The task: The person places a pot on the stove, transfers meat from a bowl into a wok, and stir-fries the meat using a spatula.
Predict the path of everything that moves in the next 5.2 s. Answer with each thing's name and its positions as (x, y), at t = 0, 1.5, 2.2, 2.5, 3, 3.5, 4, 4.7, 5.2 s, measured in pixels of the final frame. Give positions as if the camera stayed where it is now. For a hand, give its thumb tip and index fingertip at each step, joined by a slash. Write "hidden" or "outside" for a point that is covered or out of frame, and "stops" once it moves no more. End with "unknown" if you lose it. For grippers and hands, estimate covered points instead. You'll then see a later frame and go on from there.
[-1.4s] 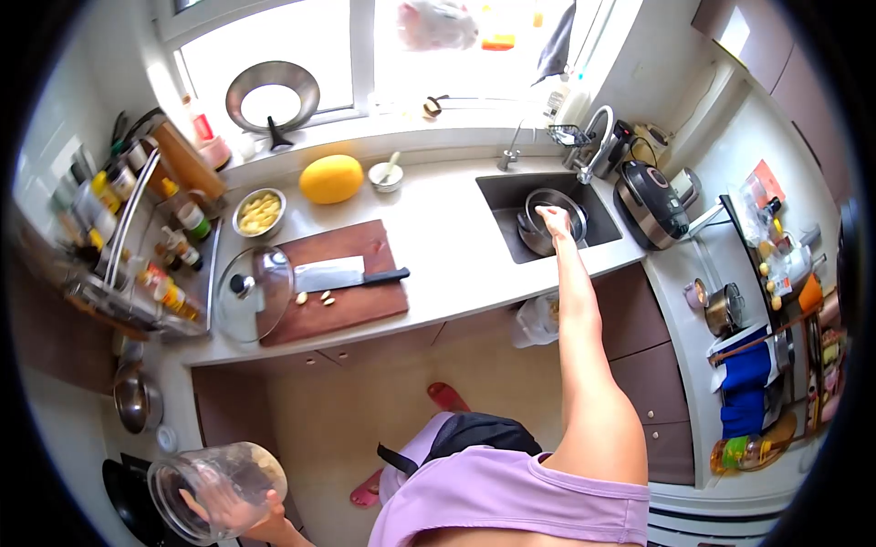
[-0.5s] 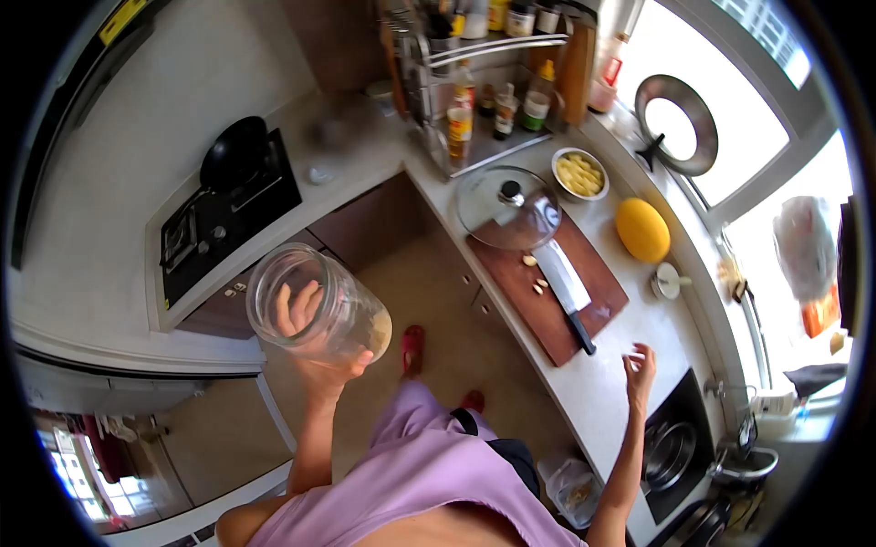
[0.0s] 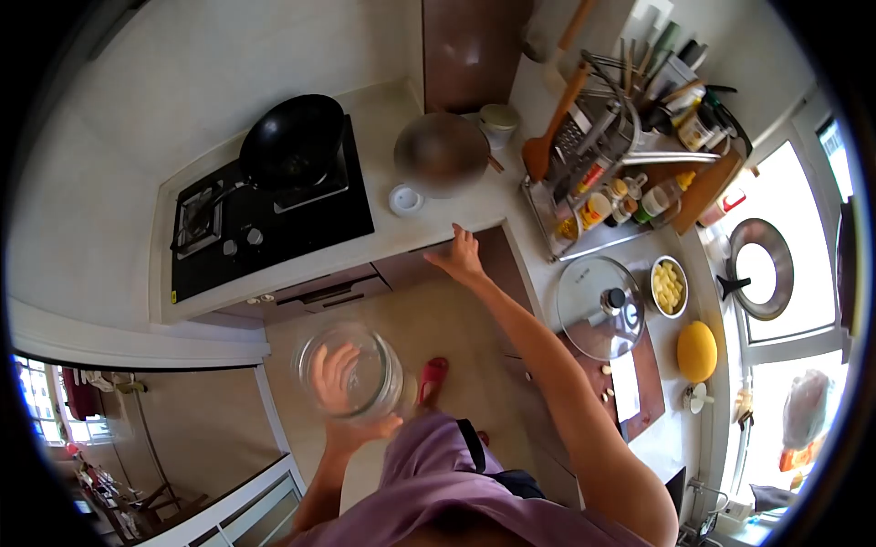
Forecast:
clear glass jar: (356, 375) (633, 480) (651, 524) (648, 515) (683, 454) (689, 443) (696, 442) stops
white jar lid: (405, 200) (712, 544) outside (701, 538) (716, 466) (715, 447) stops
left hand: (404, 419)/(324, 347) (622, 546)/(671, 490) outside/(693, 524) (658, 536)/(696, 504) (686, 469)/(715, 447) (686, 459)/(712, 433) (684, 426)/(700, 418) (676, 438)/(688, 429) (624, 520)/(637, 517)
right hand: (427, 259)/(457, 223) outside/(731, 517) outside/(715, 536) outside/(717, 517) (703, 480)/(730, 453) (707, 457)/(728, 438) (709, 455)/(731, 438) (632, 545)/outside outside

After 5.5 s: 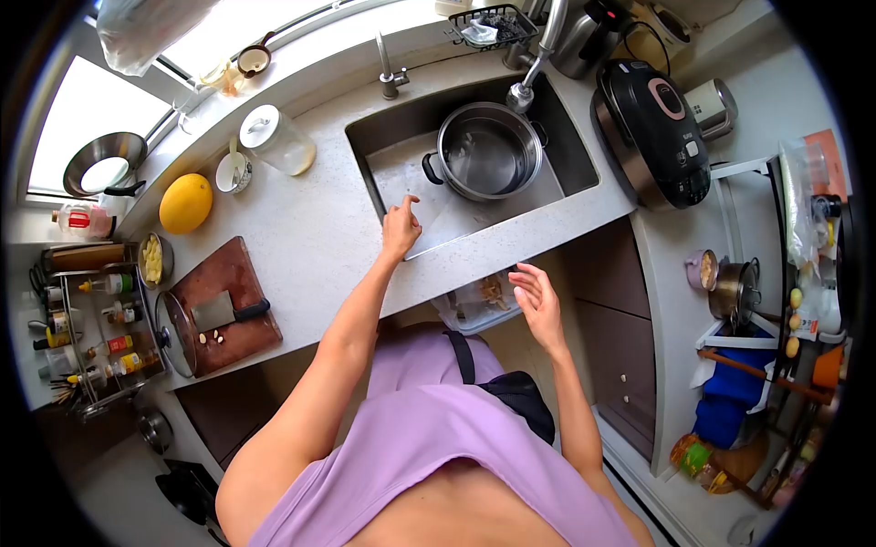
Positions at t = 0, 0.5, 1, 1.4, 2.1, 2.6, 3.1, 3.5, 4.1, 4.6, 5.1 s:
steel pot with black handles: (487, 152) (487, 152) (487, 152) (487, 152) (480, 152) (435, 168) (331, 241) (299, 262) stops
left hand: (415, 229)/(417, 203) (432, 232)/(425, 224) (402, 225)/(393, 209) (428, 193)/(426, 187) (407, 156)/(419, 168) (333, 198)/(350, 211) (245, 289)/(264, 294) (229, 312)/(246, 315) (235, 329)/(229, 321) (427, 197)/(424, 187) (485, 175)/(486, 172)
right hand: (518, 291)/(521, 267) (498, 245)/(502, 240) (441, 249)/(438, 231) (556, 143)/(557, 154) (541, 137)/(542, 138) (529, 127)/(522, 125) (431, 172)/(415, 178) (369, 199)/(363, 197) (541, 92)/(538, 97) (541, 52)/(532, 62) (510, 118)/(507, 118)

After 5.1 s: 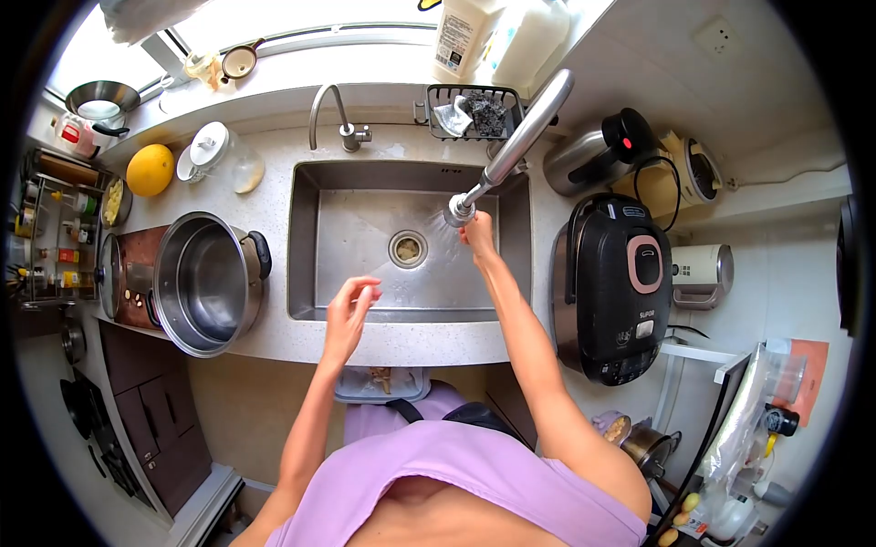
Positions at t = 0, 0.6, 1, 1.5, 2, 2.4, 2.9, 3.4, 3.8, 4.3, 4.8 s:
left hand: (370, 290)/(376, 285) (437, 200)/(451, 199) (443, 206)/(452, 209) (432, 223)/(441, 228) (360, 275)/(359, 271) (366, 291)/(366, 290) (362, 285)/(362, 279) (331, 144)/(315, 127) (390, 288)/(389, 275) outside outside
right hand: (456, 220)/(453, 218) (450, 225)/(448, 208) (470, 244)/(452, 225) (489, 181)/(520, 165) (423, 163)/(435, 142) (389, 188)/(379, 164) (424, 163)/(427, 156) (385, 154)/(385, 129) (415, 279)/(413, 265) (400, 278)/(387, 256) outside

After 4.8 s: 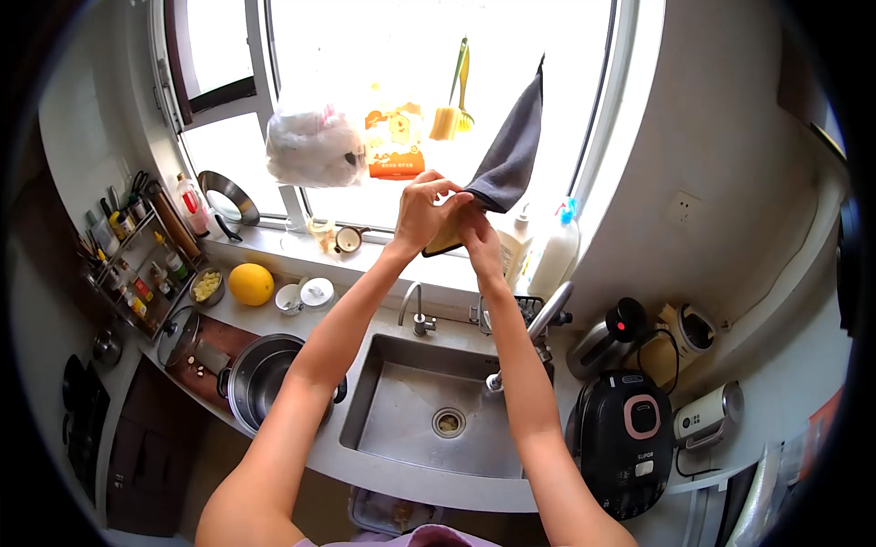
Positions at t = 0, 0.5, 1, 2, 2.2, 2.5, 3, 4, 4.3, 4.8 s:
gray and yellow hand towel: (506, 157) (496, 151) (490, 139) (518, 139) (510, 145) (514, 172) stops
left hand: (469, 198)/(461, 191) (471, 168)/(491, 165) (484, 152)/(493, 161) (468, 135)/(464, 147) (472, 150)/(464, 152) (412, 318)/(446, 292) outside (97, 455)/(96, 454) (88, 437)/(80, 434) (86, 433)/(82, 434)
right hand: (463, 223)/(468, 203) (488, 165)/(487, 160) (510, 139)/(488, 160) (491, 159)/(478, 161) (489, 217)/(478, 201) (537, 485)/(478, 491) outside (136, 400)/(141, 403) (129, 397)/(134, 400) (109, 393)/(114, 395)

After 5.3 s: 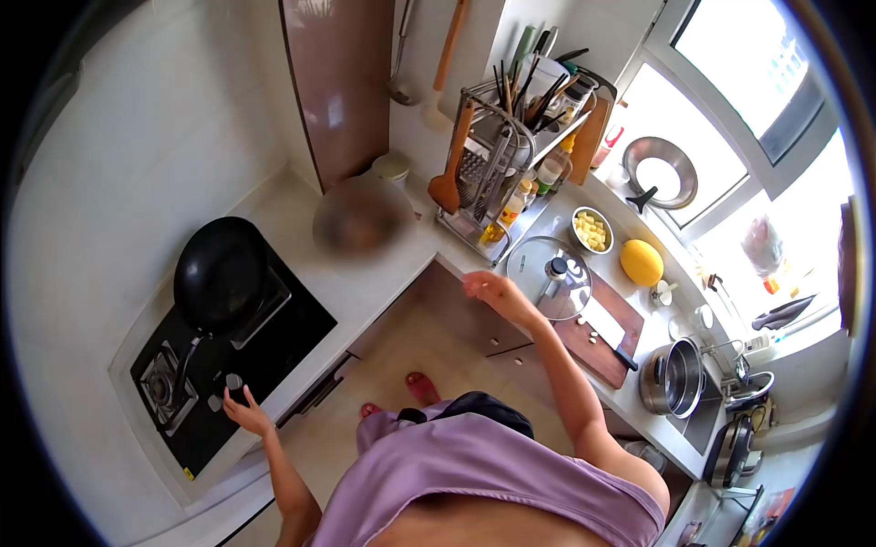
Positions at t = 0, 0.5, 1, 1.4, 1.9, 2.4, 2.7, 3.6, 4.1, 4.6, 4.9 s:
metal spatula: (495, 171) (495, 171) (487, 173) (460, 236) (230, 284) (211, 315) (223, 308) (232, 289) (235, 287) (235, 302) (231, 305)
left hand: (246, 386)/(227, 388) (311, 449)/(301, 450) (314, 446)/(307, 446) (322, 467)/(319, 467) (333, 475)/(329, 474) (352, 499)/(347, 498) (343, 489)/(338, 487) unknown
right hand: (477, 290)/(467, 279) (547, 160)/(543, 165) (490, 177)/(490, 176) (488, 192)/(481, 194) (283, 276)/(283, 272) (237, 298)/(252, 287) (247, 287)/(258, 279) (266, 274)/(266, 267) (279, 272)/(278, 263) (268, 286)/(267, 279) (262, 287)/(262, 284)

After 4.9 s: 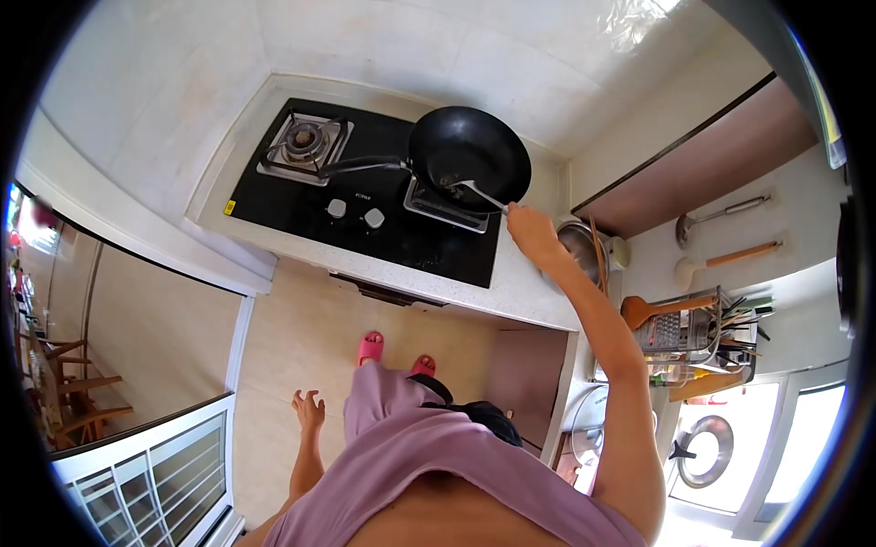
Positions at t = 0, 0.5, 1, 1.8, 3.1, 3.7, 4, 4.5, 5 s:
left hand: (321, 403)/(315, 392) (325, 386)/(320, 374) stops
right hand: (516, 217)/(518, 216) (511, 216)/(514, 214) (520, 223)/(520, 222) (529, 233)/(529, 230) (503, 209)/(503, 204) (526, 230)/(526, 227) (515, 214)/(515, 210) (538, 236)/(532, 221) (513, 210)/(512, 207)

